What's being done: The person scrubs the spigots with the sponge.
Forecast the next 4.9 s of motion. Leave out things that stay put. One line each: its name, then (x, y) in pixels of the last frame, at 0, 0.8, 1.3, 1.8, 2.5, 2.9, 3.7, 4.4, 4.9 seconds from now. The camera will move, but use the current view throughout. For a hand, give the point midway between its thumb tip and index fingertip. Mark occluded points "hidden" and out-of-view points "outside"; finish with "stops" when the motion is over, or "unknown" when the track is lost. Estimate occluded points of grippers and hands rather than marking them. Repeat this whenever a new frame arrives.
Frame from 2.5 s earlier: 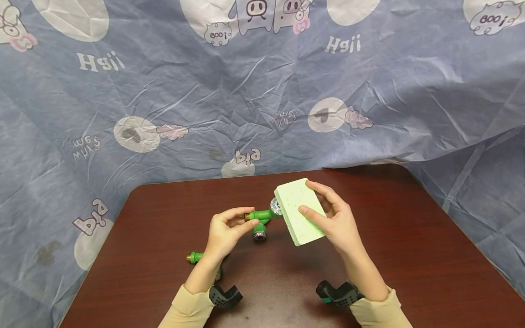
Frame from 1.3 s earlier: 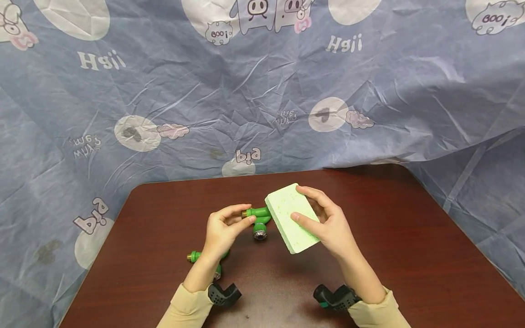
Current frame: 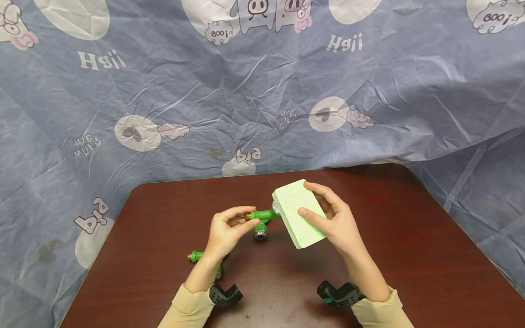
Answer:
green spigot with chrome knob: (272, 213) (270, 210) (273, 211) (274, 208) (267, 203) (270, 205) (271, 206) (271, 205) (267, 203)

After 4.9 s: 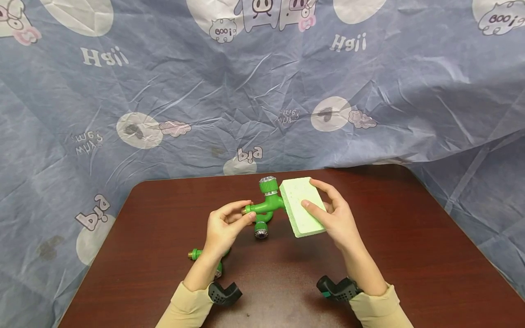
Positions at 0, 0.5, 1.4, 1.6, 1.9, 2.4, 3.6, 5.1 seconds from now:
light green sponge: (303, 207) (301, 208) (289, 217) (296, 211) (289, 215) (292, 215) (296, 210) (291, 217)
green spigot with chrome knob: (269, 202) (269, 201) (263, 206) (267, 203) (262, 209) (264, 206) (271, 216) (262, 210)
left hand: (258, 209) (258, 210) (261, 211) (260, 211) (263, 212) (260, 210) (269, 217) (264, 211)
right hand: (312, 192) (309, 194) (295, 204) (303, 199) (297, 202) (298, 203) (305, 197) (298, 204)

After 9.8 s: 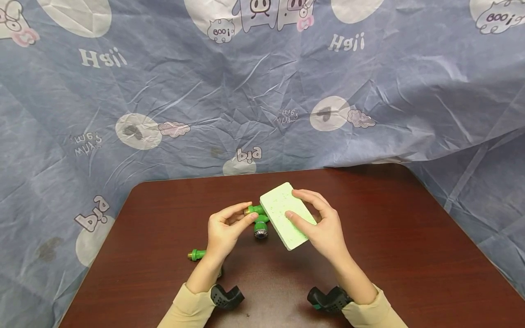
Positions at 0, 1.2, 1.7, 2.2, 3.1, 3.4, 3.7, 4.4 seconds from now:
light green sponge: (288, 216) (299, 212) (307, 206) stops
green spigot with chrome knob: (258, 210) (260, 201) (249, 198) (222, 198) (205, 212) stops
left hand: (259, 211) (248, 206) (234, 204) (207, 205) (194, 218) stops
right hand: (296, 204) (308, 198) (317, 193) stops

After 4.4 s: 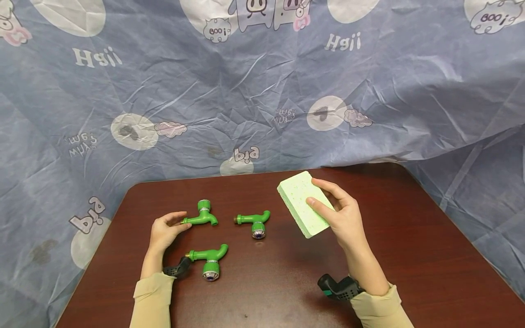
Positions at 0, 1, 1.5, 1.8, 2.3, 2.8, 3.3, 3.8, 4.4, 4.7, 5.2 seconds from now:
light green sponge: (305, 204) (304, 205) (302, 206) (302, 206) (302, 206) (302, 206) (302, 206) (303, 206) (301, 206) (300, 207) (292, 212)
green spigot with chrome knob: (257, 221) (257, 221) (257, 221) (257, 221) (257, 221) (258, 221) (257, 221) (255, 216) (258, 204) (264, 209) (266, 214)
left hand: (193, 219) (236, 211) (245, 216) (247, 217) (247, 220) (249, 221) (248, 220) (245, 215) (246, 207) (250, 209) (256, 213)
right hand: (316, 191) (315, 191) (313, 192) (314, 192) (312, 192) (312, 192) (312, 192) (313, 192) (312, 193) (310, 194) (301, 198)

